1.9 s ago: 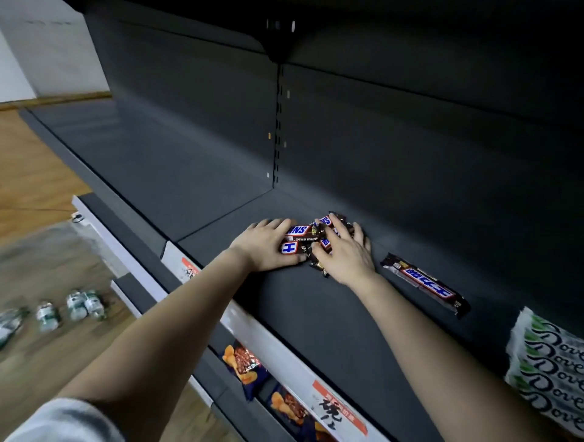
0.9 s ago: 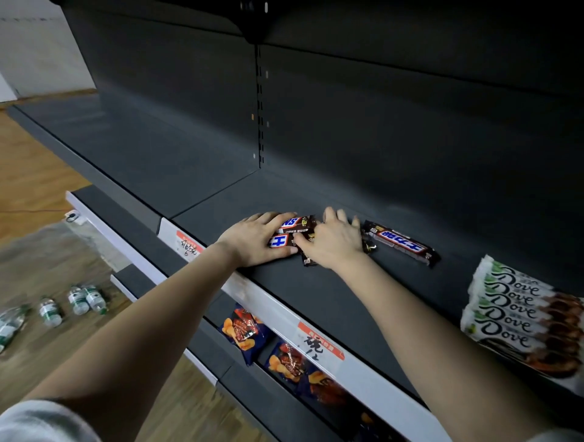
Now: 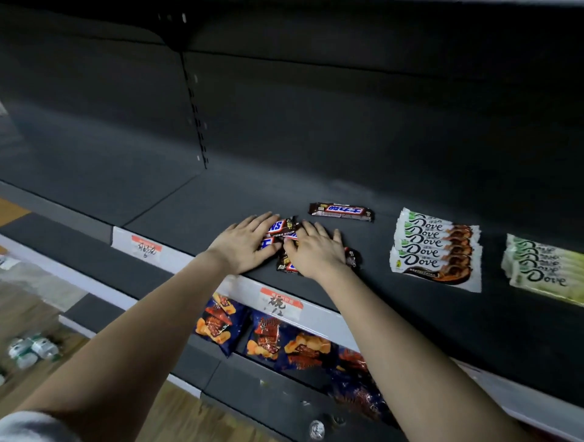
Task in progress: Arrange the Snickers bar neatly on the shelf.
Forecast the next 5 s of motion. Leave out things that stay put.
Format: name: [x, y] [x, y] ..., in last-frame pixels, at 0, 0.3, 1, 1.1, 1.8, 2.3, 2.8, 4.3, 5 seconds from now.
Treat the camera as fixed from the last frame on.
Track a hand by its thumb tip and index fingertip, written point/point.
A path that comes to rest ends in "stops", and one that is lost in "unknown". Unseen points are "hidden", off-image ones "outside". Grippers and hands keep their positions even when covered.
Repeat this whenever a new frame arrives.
bunch of Snickers bars: [288, 242] [301, 252] [351, 277] [357, 279] [456, 322] outside outside hidden outside
Snickers bar: [341, 211] [341, 211] [341, 211] [341, 211] [341, 211] [341, 211] [341, 211] [327, 211] [324, 250]
left hand: [280, 243]/[278, 212] [290, 255]/[297, 223] [343, 280]/[347, 242] [352, 284]/[356, 244] [458, 337]/[450, 280] outside outside [322, 213]/[326, 197] [316, 250]/[320, 235]
right hand: [286, 236]/[297, 225] [301, 245]/[315, 234] [352, 269]/[363, 258] [361, 273]/[370, 267] [459, 313]/[452, 297] outside outside [327, 214]/[331, 197] [330, 255]/[327, 231]

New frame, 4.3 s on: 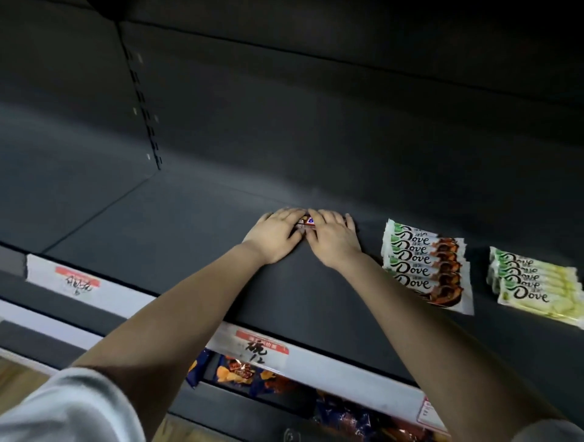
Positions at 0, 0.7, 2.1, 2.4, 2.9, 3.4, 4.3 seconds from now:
Snickers bar: [307, 221] [306, 270] [353, 290] [333, 278] [322, 269] [408, 277] outside
white and brown Dove bar: [429, 292] [429, 292] [465, 316] [429, 313] [427, 293] [431, 296] [431, 296]
left hand: [302, 227]/[305, 207] [299, 275]/[302, 256] [364, 309]/[359, 272] [349, 289]/[347, 264] [341, 278]/[339, 250] [414, 295]/[414, 265] outside
right hand: [308, 227]/[311, 207] [315, 280]/[310, 250] [460, 323]/[441, 303] [416, 318]/[401, 300] [417, 298]/[402, 286] [474, 303]/[458, 273] outside

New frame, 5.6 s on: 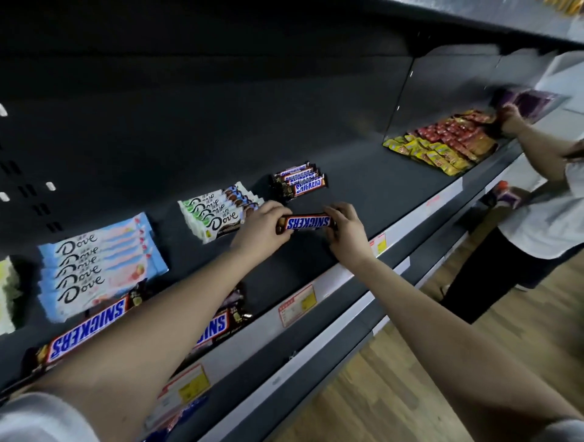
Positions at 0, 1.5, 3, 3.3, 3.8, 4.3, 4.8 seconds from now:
Snickers bar: [307, 221] [304, 196] [305, 202] [305, 200] [304, 193] stops
left hand: [291, 229]/[291, 212] [299, 201]/[292, 184] [305, 199]/[306, 190] [312, 196]/[304, 188] [297, 202]/[293, 189] [296, 203]/[291, 190] [300, 199]/[290, 187]
right hand: [330, 228]/[325, 208] [326, 192]/[319, 178] [321, 205]/[308, 187] [315, 203]/[309, 188] [327, 191]/[319, 176] stops

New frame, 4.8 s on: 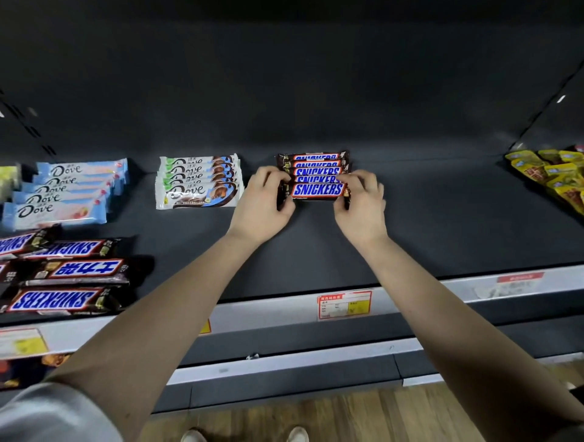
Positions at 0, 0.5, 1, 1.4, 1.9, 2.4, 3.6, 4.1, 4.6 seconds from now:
Snickers bar: [75, 248] [75, 248] [75, 248] [75, 248] [102, 236] [201, 195] [326, 203] [309, 191] [315, 217]
left hand: [289, 197]/[286, 178] [241, 188]/[245, 177] [34, 238]/[63, 234] [22, 265]/[14, 233] [74, 250]/[74, 212] [180, 214]/[183, 190] [299, 204]/[298, 184] [312, 206]/[298, 178] [312, 216]/[318, 207]
right hand: [342, 199]/[340, 177] [263, 191]/[251, 169] [89, 238]/[82, 215] [79, 244]/[63, 218] [119, 236]/[104, 204] [224, 196]/[222, 170] [341, 220]/[345, 200] [314, 233]/[318, 214] [324, 225]/[323, 198]

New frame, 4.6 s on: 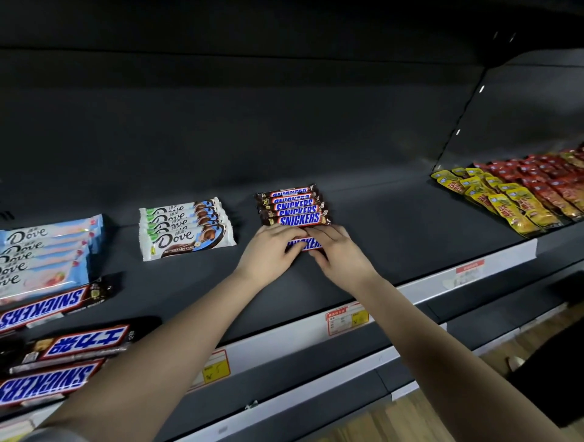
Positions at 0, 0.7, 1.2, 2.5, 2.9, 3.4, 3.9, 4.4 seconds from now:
Snickers bar: [305, 243] [299, 230] [301, 228] stops
Snickers bar: outside outside outside outside outside outside outside [9, 291]
left hand: [301, 243]/[304, 235] [270, 231]/[271, 222] [273, 232]/[277, 223] [86, 253]/[87, 242] outside outside outside [3, 302]/outside
right hand: [312, 250]/[306, 227] [315, 233]/[318, 216] [320, 233]/[320, 215] [135, 248]/[118, 234] outside outside outside [36, 294]/[29, 262]

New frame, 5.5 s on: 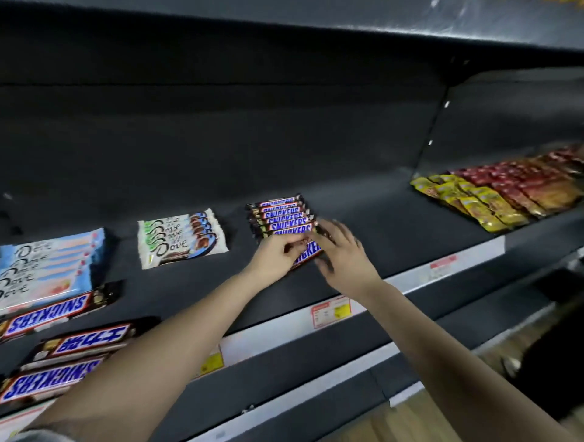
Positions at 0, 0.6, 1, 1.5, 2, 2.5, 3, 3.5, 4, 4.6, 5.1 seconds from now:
Snickers bar: [306, 252] [291, 232] [291, 232] [291, 232] [291, 232] [291, 232] [291, 232] [291, 232] [291, 232] [291, 232] hidden
Snickers bar: [306, 252] [300, 243] [294, 240] stops
Snickers bar: [84, 342] [84, 342] [84, 342] [84, 342] [84, 342] [63, 345] [42, 349] [45, 299] [104, 273] [168, 265] [257, 247]
left hand: [303, 247]/[308, 234] [274, 251]/[278, 237] [267, 247]/[267, 233] [265, 246]/[264, 234] [191, 239]/[191, 220] outside/[6, 354] [36, 364]/[40, 352] [22, 304]/[23, 298] [87, 303]/[80, 279] [142, 283]/[140, 257] [237, 261]/[237, 240]
right hand: [321, 257]/[310, 228] [320, 241]/[321, 227] [313, 240]/[315, 223] [315, 242]/[315, 224] [219, 237]/[209, 231] [0, 355]/outside [37, 362]/[31, 338] [32, 308]/[31, 271] [135, 258]/[115, 221] [190, 269]/[179, 251] [275, 254]/[270, 234]

